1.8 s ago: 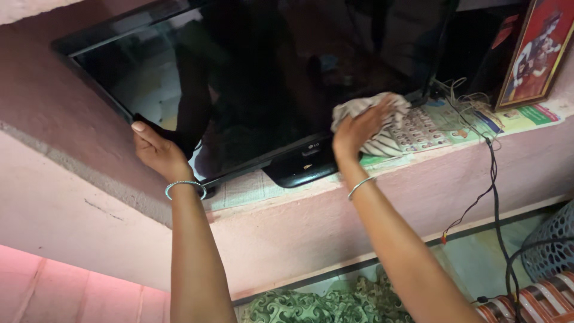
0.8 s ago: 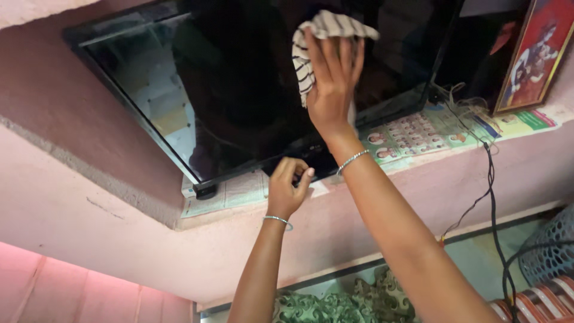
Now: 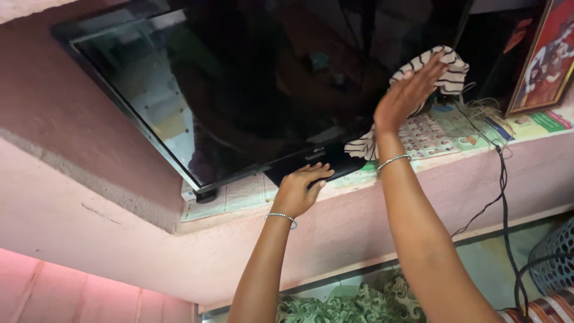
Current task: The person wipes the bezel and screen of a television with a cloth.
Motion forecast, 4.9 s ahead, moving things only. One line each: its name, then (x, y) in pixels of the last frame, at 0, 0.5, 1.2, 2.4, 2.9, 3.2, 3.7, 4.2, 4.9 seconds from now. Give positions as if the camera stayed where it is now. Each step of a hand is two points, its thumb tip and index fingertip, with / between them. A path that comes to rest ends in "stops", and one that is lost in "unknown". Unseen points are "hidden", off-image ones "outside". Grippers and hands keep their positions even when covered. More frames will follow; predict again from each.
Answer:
white cloth with dark stripes: (426, 79) (222, 127) (423, 72) (344, 153) (363, 151) (339, 165) (334, 159) (330, 147) (329, 133)
left hand: (325, 182)/(331, 170) (320, 184)/(321, 168) (324, 181)/(331, 170) (293, 165)/(287, 160) (293, 170)/(287, 159) (293, 170)/(287, 163) (298, 168)/(292, 156) (299, 170)/(294, 156) (307, 170)/(302, 149)
right hand: (412, 73)/(440, 55) (210, 157)/(185, 143) (411, 63)/(438, 48) (326, 170)/(320, 160) (357, 163)/(347, 157) (316, 182)/(311, 172) (309, 157)/(310, 146) (313, 144)/(316, 134) (326, 132)/(329, 125)

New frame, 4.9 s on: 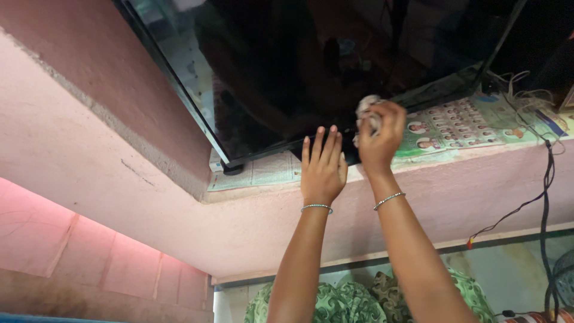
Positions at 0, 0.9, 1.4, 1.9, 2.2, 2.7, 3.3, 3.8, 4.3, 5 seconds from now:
white cloth with dark stripes: (370, 117) (354, 115) (370, 115) (349, 118) (347, 118) (376, 116) (357, 117) (346, 121) (345, 93) (335, 70)
left hand: (340, 154)/(338, 132) (341, 154)/(337, 157) (340, 154)/(336, 158) (342, 155)/(337, 159) (342, 155)/(336, 159) (340, 155)/(335, 160) (339, 155)/(336, 155) (335, 152)/(323, 132) stops
right hand: (366, 115)/(371, 108) (357, 121)/(357, 115) (363, 116)/(365, 111) (357, 122)/(359, 114) (356, 124)/(357, 118) (370, 119)/(374, 107) (357, 125)/(358, 115) (355, 128)/(354, 116) (349, 95)/(342, 91) (329, 78)/(321, 71)

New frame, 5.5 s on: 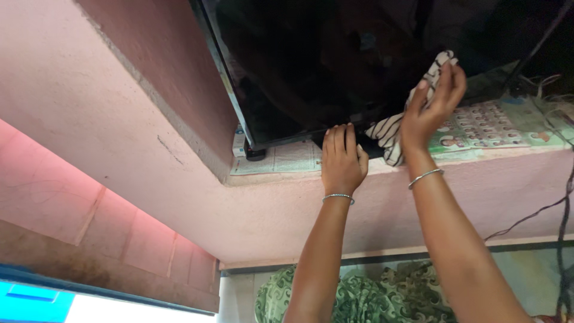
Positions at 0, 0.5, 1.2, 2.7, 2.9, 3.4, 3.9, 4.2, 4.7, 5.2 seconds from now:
white cloth with dark stripes: (411, 109) (396, 93) (352, 105) (244, 64) (269, 117) (301, 136) (388, 134) (412, 134) (355, 162) (362, 155)
left hand: (358, 147)/(349, 124) (359, 147)/(350, 124) (357, 146)/(350, 127) (245, 134)/(238, 118) (236, 139)/(240, 125) (251, 131)/(246, 123) (250, 130)/(243, 123) (252, 129)/(248, 120) (251, 129)/(248, 120) (251, 129)/(242, 121)
right hand: (426, 80)/(445, 59) (395, 83)/(391, 61) (349, 120)/(324, 115) (224, 101)/(205, 62) (255, 141)/(230, 124) (298, 153)/(274, 151) (389, 140)/(366, 131) (427, 127)/(405, 115) (292, 148)/(278, 133) (336, 142)/(326, 130)

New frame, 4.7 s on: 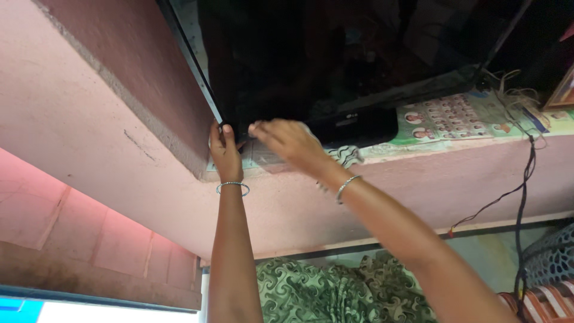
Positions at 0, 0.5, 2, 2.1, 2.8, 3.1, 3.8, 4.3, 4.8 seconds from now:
white cloth with dark stripes: (330, 154) (337, 147) (334, 156) (332, 157) (387, 148) (358, 159) (418, 142) (433, 150) (337, 113)
right hand: (267, 142)/(252, 127) (312, 136)/(301, 123) (336, 133)/(327, 115) (312, 137)/(303, 120) (405, 122)/(398, 99) (318, 144)/(303, 121) (449, 119)/(436, 96) (452, 102)/(445, 98) (343, 98)/(344, 62)

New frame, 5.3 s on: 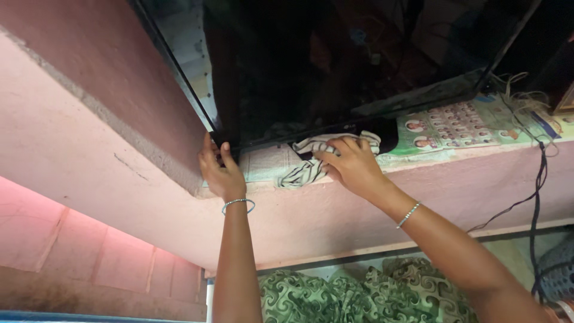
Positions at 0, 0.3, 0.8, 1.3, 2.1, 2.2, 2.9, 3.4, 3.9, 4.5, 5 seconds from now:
white cloth with dark stripes: (323, 154) (368, 118) (349, 129) (341, 131) (295, 142) (271, 149) (377, 122) (322, 136) (270, 163) (371, 138) (334, 150)
right hand: (323, 168)/(318, 153) (379, 117)/(387, 101) (344, 131)/(341, 126) (348, 123)/(349, 110) (284, 158)/(275, 135) (269, 161)/(254, 142) (385, 125)/(369, 120) (332, 141)/(320, 127) (275, 171)/(259, 163) (357, 140)/(384, 122) (317, 153)/(320, 139)

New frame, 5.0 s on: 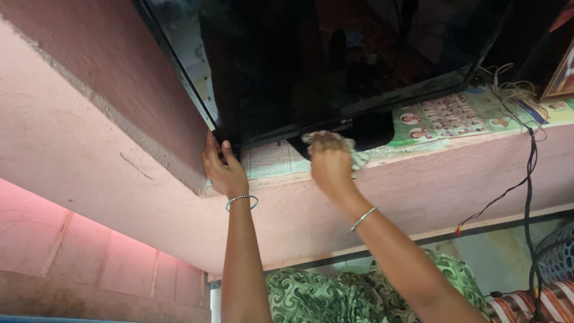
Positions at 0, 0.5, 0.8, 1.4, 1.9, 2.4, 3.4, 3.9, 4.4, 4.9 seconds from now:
white cloth with dark stripes: (334, 145) (344, 123) (385, 136) (302, 139) (395, 45) (262, 154) (392, 154) (386, 130) (392, 126) (262, 137)
right hand: (317, 149)/(319, 135) (358, 129)/(351, 114) (384, 132)/(376, 120) (316, 145)/(309, 132) (359, 61)/(394, 34) (274, 165)/(255, 152) (386, 145)/(386, 138) (395, 116)/(397, 109) (387, 133)/(384, 117) (284, 150)/(261, 129)

